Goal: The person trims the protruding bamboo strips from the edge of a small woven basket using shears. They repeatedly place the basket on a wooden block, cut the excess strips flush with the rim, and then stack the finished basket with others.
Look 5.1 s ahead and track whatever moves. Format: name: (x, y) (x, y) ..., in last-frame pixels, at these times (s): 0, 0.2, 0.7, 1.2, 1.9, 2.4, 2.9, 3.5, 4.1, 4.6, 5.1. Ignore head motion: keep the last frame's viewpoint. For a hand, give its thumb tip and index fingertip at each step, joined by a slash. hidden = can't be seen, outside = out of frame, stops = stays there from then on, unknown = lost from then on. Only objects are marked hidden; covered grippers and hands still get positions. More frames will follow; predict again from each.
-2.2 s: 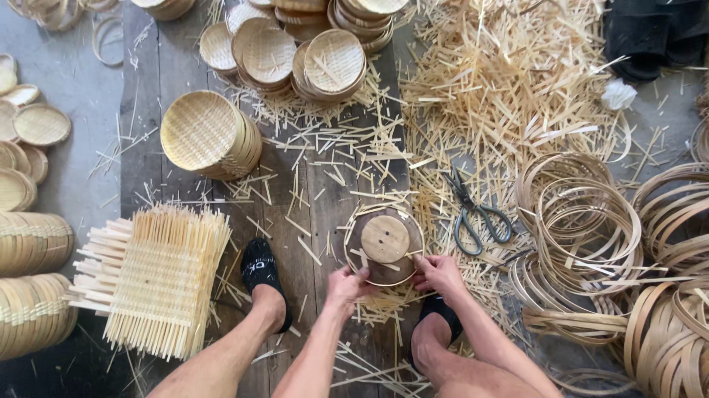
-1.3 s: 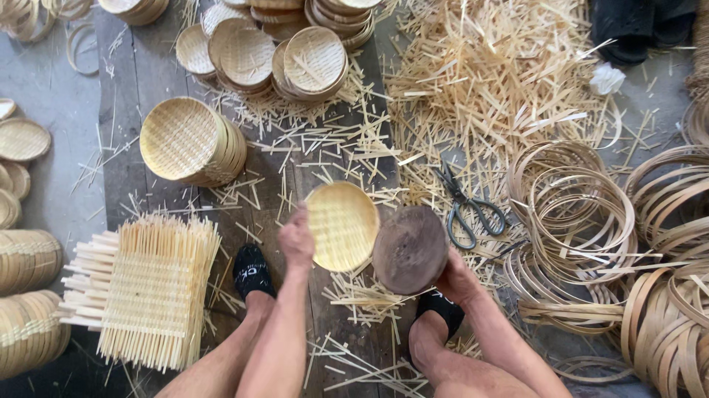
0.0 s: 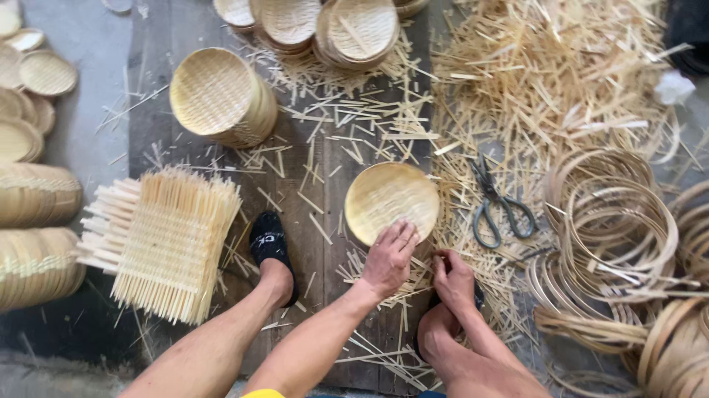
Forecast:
small round woven bamboo basket: (391, 205) (367, 172) (207, 83) (208, 88) stops
woven bamboo mat / basket body: (168, 245) (168, 245) (168, 245) (168, 245) (165, 235) (192, 227) (195, 228) (194, 224) (282, 148) (393, 216) (387, 214)
left hand: (407, 248)/(417, 231) (354, 215)/(365, 204) (243, 119)/(247, 113) (243, 126)/(237, 109) (178, 227)/(184, 224) (247, 246)/(200, 220) (247, 248)/(207, 225) (244, 243)/(207, 223) (298, 227)/(309, 208) (391, 264)/(405, 229) (374, 259)/(393, 217)
right hand: (437, 257)/(437, 252) (440, 257)/(440, 251) (448, 260)/(448, 255) (447, 258)/(448, 254) (446, 250)/(449, 246) (444, 250)/(446, 246) (444, 251)/(447, 248) (443, 250)/(447, 247) (463, 232)/(450, 232) (438, 224)/(441, 214) (478, 217)/(488, 210)

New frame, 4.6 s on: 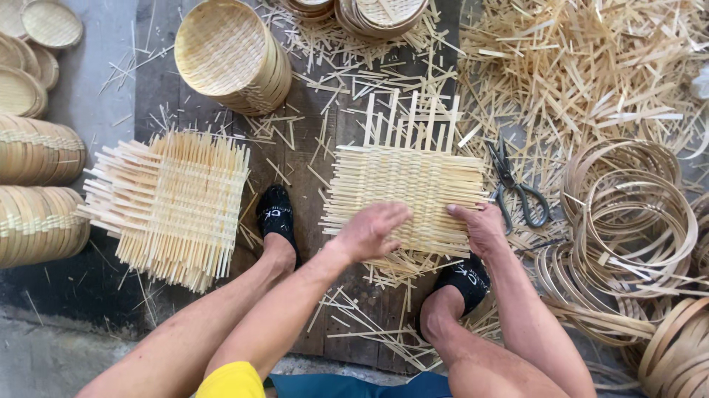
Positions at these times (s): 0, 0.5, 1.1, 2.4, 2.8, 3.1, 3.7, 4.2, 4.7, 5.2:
thin bamboo hoop: hidden hidden (657, 199) (480, 285) (436, 190) (423, 216) (413, 229) (408, 193) (401, 196) (400, 192)
left hand: (398, 246)/(415, 211) (380, 240)/(403, 199) (432, 225)/(432, 180) (431, 153)/(441, 209) (365, 138)/(379, 154) (378, 148)/(363, 171) (391, 166)/(380, 181) (368, 181)/(363, 180) (361, 185)/(356, 180) (359, 186)/(354, 181)
right hand: (449, 209)/(452, 198) (491, 204)/(501, 198) (605, 223)/(619, 223) (445, 205)/(448, 194) (521, 149)/(500, 170) (488, 161)/(482, 188) (461, 182)/(464, 204) (450, 190)/(458, 184) (446, 195)/(450, 186) (444, 188)/(449, 181)

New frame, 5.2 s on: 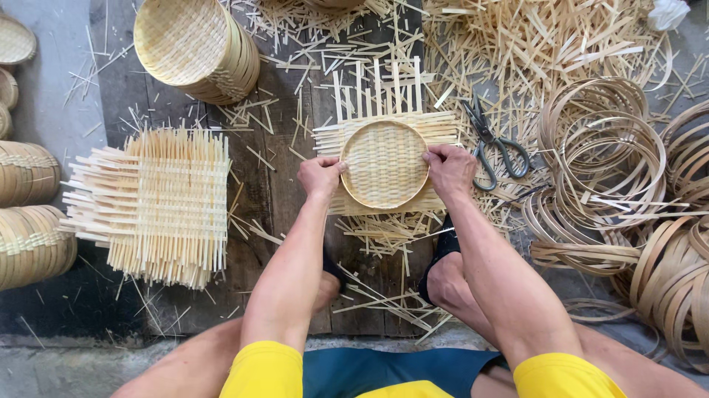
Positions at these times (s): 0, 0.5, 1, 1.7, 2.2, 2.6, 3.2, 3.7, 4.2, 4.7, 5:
round wooden mold block: hidden hidden hidden hidden hidden hidden hidden (382, 133) (382, 163) stops
woven bamboo mat / basket body: (385, 163) (385, 163) (385, 163) (390, 147) (385, 158) (385, 160) (384, 162) (414, 135) (389, 158) stops
metal shears: (490, 142) (490, 142) (490, 142) (490, 142) (490, 142) (490, 142) (490, 142) (490, 142) (481, 148) (484, 172) (469, 208)
left hand: (343, 165)/(338, 160) (349, 166)/(343, 162) (350, 169)/(346, 164) (390, 132)/(388, 132) (386, 132)/(385, 137) (382, 127)/(377, 136) (371, 124)/(365, 151) (393, 168)/(392, 161) (389, 197)/(390, 140) (407, 188)/(402, 143) (411, 183)/(372, 141)
right hand: (426, 154)/(430, 147) (431, 155)/(435, 148) (433, 159)/(436, 155) (378, 198)/(365, 162) (395, 131)/(391, 125) (404, 127)/(402, 134) (407, 127)/(404, 149) (557, 133)/(570, 148) (472, 180)/(499, 161) (475, 199)/(481, 195) (455, 219)/(476, 207)

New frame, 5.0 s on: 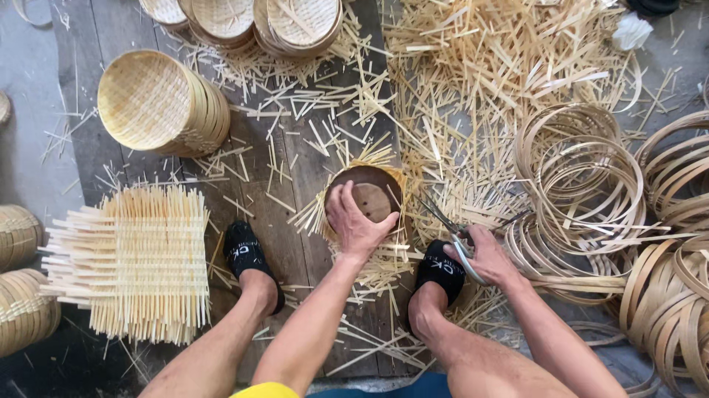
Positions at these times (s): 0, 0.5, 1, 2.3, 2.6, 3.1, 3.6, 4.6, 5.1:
metal shears: (454, 235) (445, 217) (449, 209) (427, 191) (428, 192) (431, 191) (433, 192) (414, 194) (415, 193)
left hand: (394, 216)/(350, 179) (402, 218)/(361, 184) (397, 227)/(370, 182) (391, 229)/(366, 183) (385, 232)/(372, 186) (377, 244)/(384, 195) (387, 233)/(362, 186) (369, 242)/(379, 194) (385, 229)/(347, 188)
right hand: (441, 248)/(462, 233) (452, 227)/(471, 225) (451, 209)/(468, 201) (444, 197)/(461, 185) (451, 191)/(457, 188) (450, 191)/(460, 188) (449, 191)/(459, 188) (427, 205)/(446, 190) (431, 201)/(448, 186)

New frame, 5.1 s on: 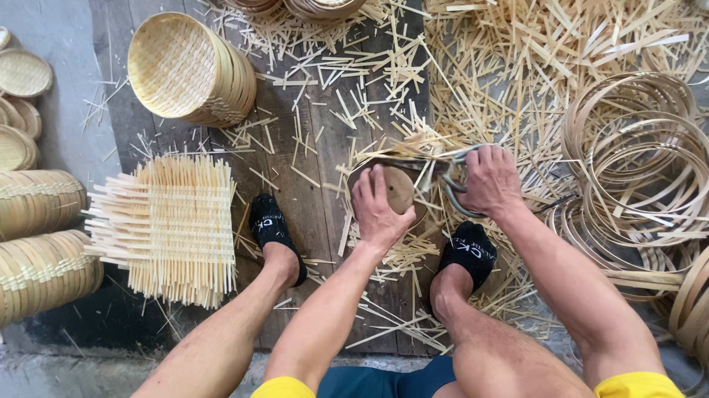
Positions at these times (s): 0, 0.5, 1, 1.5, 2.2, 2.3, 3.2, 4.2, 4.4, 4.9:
round wooden mold block: (389, 191) (392, 193) (390, 198) (390, 200) (397, 196) (401, 200) (401, 205) (396, 185) (409, 186) (424, 189)
woven bamboo mat / basket body: (388, 192) (390, 194) (388, 197) (387, 199) (394, 198) (396, 201) (398, 205) (393, 185) (399, 172) (418, 171)
metal shears: (445, 171) (442, 168) (447, 174) (444, 172) (514, 148) stops
left hand: (411, 208)/(374, 163) (402, 221)/(394, 165) (399, 229)/(408, 178) (393, 233)/(414, 187) (394, 162)/(384, 151) (400, 164)/(394, 157) (365, 196)/(359, 192) (377, 210)/(379, 209) (378, 205)/(377, 188) (403, 180)/(406, 162)
right hand: (462, 180)/(482, 166) (466, 177)/(478, 163) (464, 174)/(478, 165) (455, 182)/(475, 170) (460, 187)/(474, 175) (432, 191)/(438, 187) (435, 207)/(438, 208) (429, 202)/(429, 203) (424, 192)/(435, 178) (419, 200)/(436, 179)

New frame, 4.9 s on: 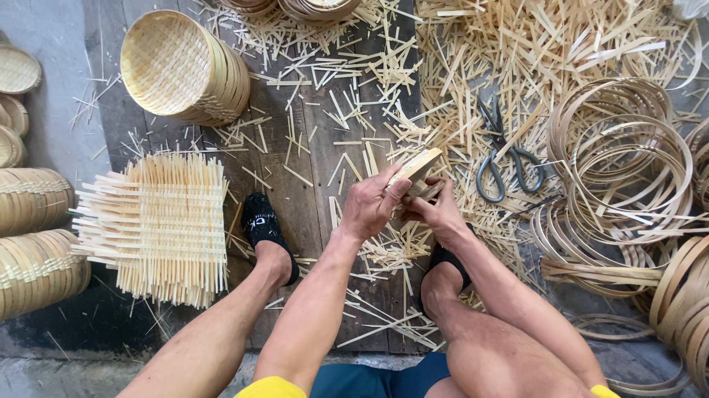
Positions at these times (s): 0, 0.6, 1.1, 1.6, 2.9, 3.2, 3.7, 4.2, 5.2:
round wooden mold block: (415, 185) (399, 182) (400, 203) (379, 194) (379, 194) (379, 194) (379, 194) (379, 194) hidden
woven bamboo mat / basket body: (410, 170) (328, 164) (370, 160) (378, 168) (174, 59) (175, 58) (170, 58) (170, 58) hidden
woven bamboo mat: (166, 227) (166, 227) (166, 227) (166, 227) (166, 227) (166, 227) (166, 227) (102, 209) (389, 183)
left hand: (395, 179)/(397, 162) (276, 175)/(297, 163) (340, 195)/(347, 188) (374, 218)/(385, 201) (204, 101)/(216, 95) (203, 98)/(217, 93) (246, 202)/(177, 179) (125, 218)/(105, 194) (382, 227)/(402, 183)
right hand: (410, 199)/(428, 179) (414, 199)/(410, 189) (429, 199)/(418, 194) (440, 217)/(438, 210) (450, 220)/(448, 213) (450, 220)/(448, 213) (446, 216)/(445, 209) (444, 209)/(443, 204) (437, 188)/(439, 174)

